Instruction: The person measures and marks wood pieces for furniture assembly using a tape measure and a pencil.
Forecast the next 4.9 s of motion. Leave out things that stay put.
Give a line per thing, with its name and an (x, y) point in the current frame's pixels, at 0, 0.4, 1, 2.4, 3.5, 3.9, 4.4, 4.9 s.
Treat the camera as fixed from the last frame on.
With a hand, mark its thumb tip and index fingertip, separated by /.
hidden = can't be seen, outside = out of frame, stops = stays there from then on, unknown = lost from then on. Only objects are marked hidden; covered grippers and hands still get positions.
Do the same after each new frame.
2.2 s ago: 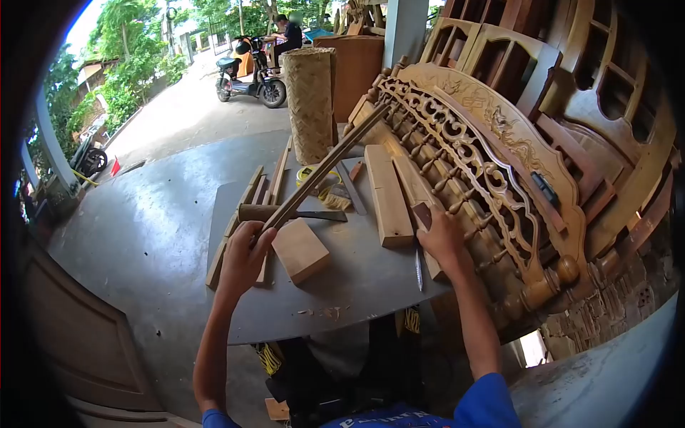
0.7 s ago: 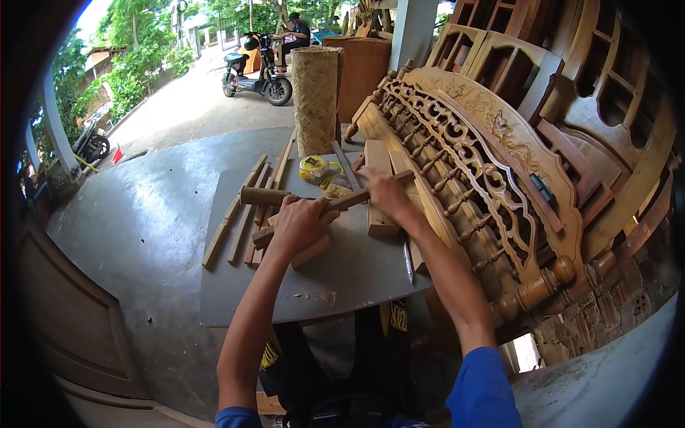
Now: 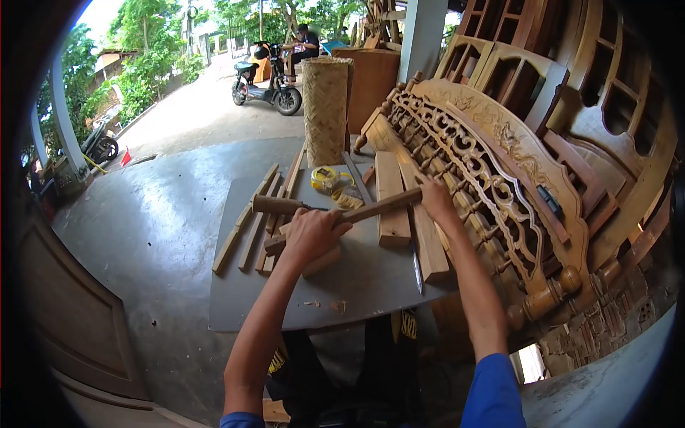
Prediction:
folded reddish-brown sandpaper: (421, 182) (413, 182) (428, 202) (412, 200) (350, 222) (349, 222) (382, 211) (331, 213)
left hand: (349, 224)/(334, 223) (346, 228)/(337, 214) (348, 236)/(341, 229) (356, 232)/(338, 232) (355, 233)/(345, 225) (352, 229)/(348, 219) (359, 225)/(362, 214) (325, 220)/(322, 216)
right hand: (423, 192)/(416, 180) (414, 190)/(407, 175) (430, 204)/(422, 197) (422, 210)/(418, 200) (365, 231)/(353, 216) (369, 251)/(352, 214) (384, 225)/(383, 206) (382, 222)/(388, 208)

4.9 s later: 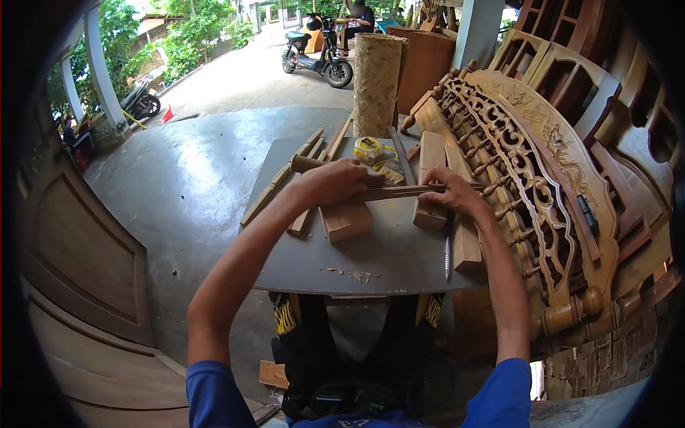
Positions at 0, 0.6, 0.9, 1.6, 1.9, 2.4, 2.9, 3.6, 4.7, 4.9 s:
folded reddish-brown sandpaper: (370, 182) (365, 188) (417, 185) (347, 197) (373, 199) (345, 193) (271, 166) (416, 164) (420, 169) (423, 177)
left hand: (363, 188)/(361, 183) (356, 195)/(353, 191) (405, 189)/(409, 188) (342, 203)/(341, 194) (367, 204)/(366, 193) (338, 192)/(340, 186) (276, 154)/(275, 145) (409, 159)/(406, 146) (428, 187)/(436, 161) (427, 191)/(431, 159)
right hand: (420, 200)/(428, 187) (421, 199)/(429, 189) (421, 196)/(428, 188) (419, 208)/(431, 196) (427, 205)/(438, 194) (425, 201)/(436, 194) (422, 203)/(430, 178) (434, 153)/(427, 141) (423, 166)/(424, 155) (421, 178)/(424, 151)

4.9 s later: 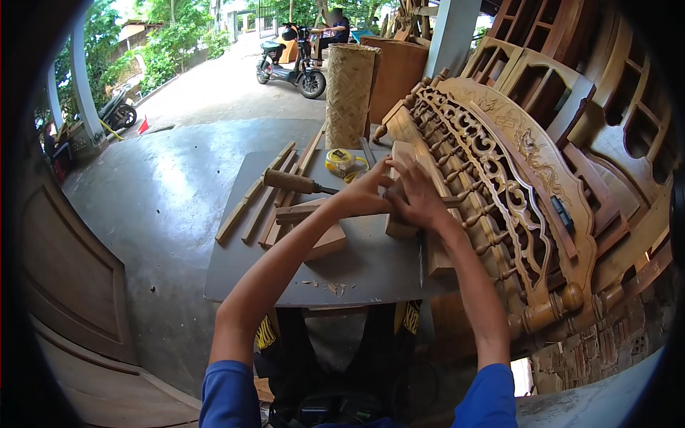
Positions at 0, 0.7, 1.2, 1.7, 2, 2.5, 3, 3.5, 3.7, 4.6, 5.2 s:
folded reddish-brown sandpaper: (394, 187) (423, 187) hidden hidden hidden hidden hidden (435, 190) hidden hidden (420, 200)
left hand: (398, 201)/(401, 169) (363, 205)/(348, 208) (364, 209)/(351, 208) (366, 211)/(356, 206) (366, 210)/(356, 205) (368, 215)/(354, 208) (369, 214)/(354, 210) (369, 217)/(352, 213) (370, 215)/(352, 213) (367, 208)/(363, 214) (370, 207)/(365, 214)
right hand: (391, 189)/(394, 162) (403, 193)/(408, 178) (416, 184)/(420, 168) (426, 178)/(431, 165) (430, 179)/(436, 166) (407, 193)/(410, 177) (408, 205)/(408, 187) (424, 191)/(424, 176) (432, 189)/(432, 174) (409, 201)/(410, 189) (393, 209)/(388, 204)

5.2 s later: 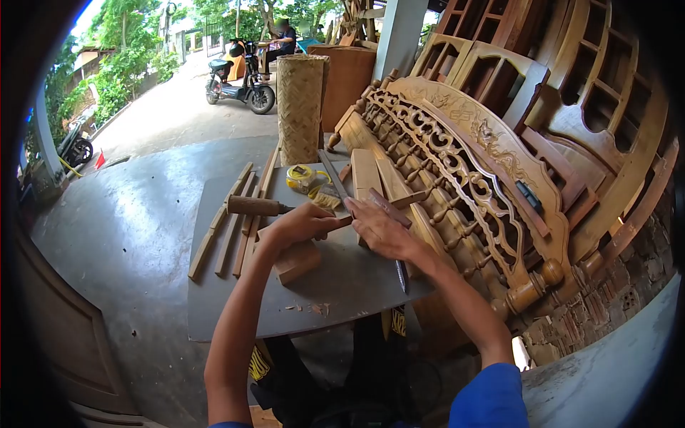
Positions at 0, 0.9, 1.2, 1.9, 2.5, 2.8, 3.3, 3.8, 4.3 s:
folded reddish-brown sandpaper: (389, 208) (405, 187) (405, 184) (377, 196) (399, 187) (413, 184) (393, 180) (343, 170) (299, 169)
left hand: (340, 223)/(336, 229) (338, 222)/(328, 233) (338, 224)/(330, 233) (340, 220)/(328, 230) (337, 227)/(332, 224) (338, 226)/(332, 224) (336, 225)/(333, 219) (353, 183)/(351, 182) (307, 178)/(296, 170)
right hand: (364, 220)/(357, 215) (377, 182)/(382, 176) (371, 178)/(380, 176) (346, 204)/(352, 185) (363, 190)/(368, 179) (381, 175)/(385, 171) (383, 182)/(381, 169) (368, 162)/(347, 158) (324, 199)/(316, 199)

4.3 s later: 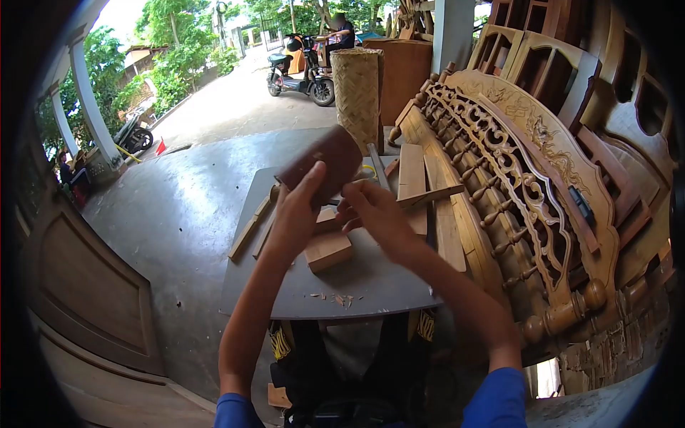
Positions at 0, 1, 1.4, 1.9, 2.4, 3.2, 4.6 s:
long grooved wooden strip: (398, 205) (373, 211) (373, 212) (374, 209) (371, 200) (372, 210) (373, 211)
folded reddish-brown sandpaper: (323, 165) (349, 205) (345, 219) (351, 205) (350, 195) (317, 202) (343, 211)
left hand: (328, 173)/(324, 164) (358, 222)/(341, 194) (349, 241)/(344, 201) (359, 227)/(350, 190) (356, 215)/(351, 176) (323, 222)/(321, 190) (350, 230)/(338, 195)
right hand: (349, 193)/(345, 193) (392, 218)/(396, 202) (393, 217)/(395, 203) (388, 216)/(394, 201) (373, 207)/(377, 197) (376, 215)/(378, 209) (360, 209)/(362, 205)

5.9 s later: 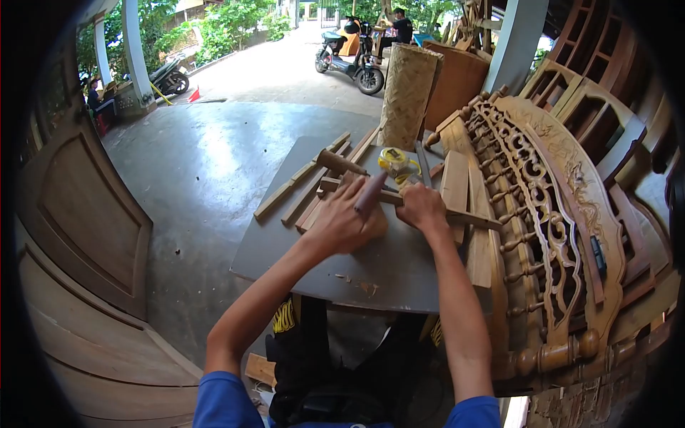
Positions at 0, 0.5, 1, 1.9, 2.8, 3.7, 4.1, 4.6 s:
folded reddish-brown sandpaper: (369, 194) (347, 173) (379, 195) (368, 181) (351, 166) (371, 168) (506, 193) (478, 220)
left hand: (374, 210)/(375, 178) (357, 190)/(359, 162) (379, 213)/(384, 180) (370, 198)/(372, 161) (355, 189)/(360, 157) (355, 159)/(365, 156) (115, 166)/(97, 81) (280, 317)/(298, 281)
right hand: (403, 206)/(409, 200) (401, 207)/(407, 203) (403, 207)/(406, 202) (398, 210)/(402, 203) (395, 206)/(401, 200) (409, 192)/(395, 165) (518, 194)/(513, 187) (469, 240)/(485, 214)

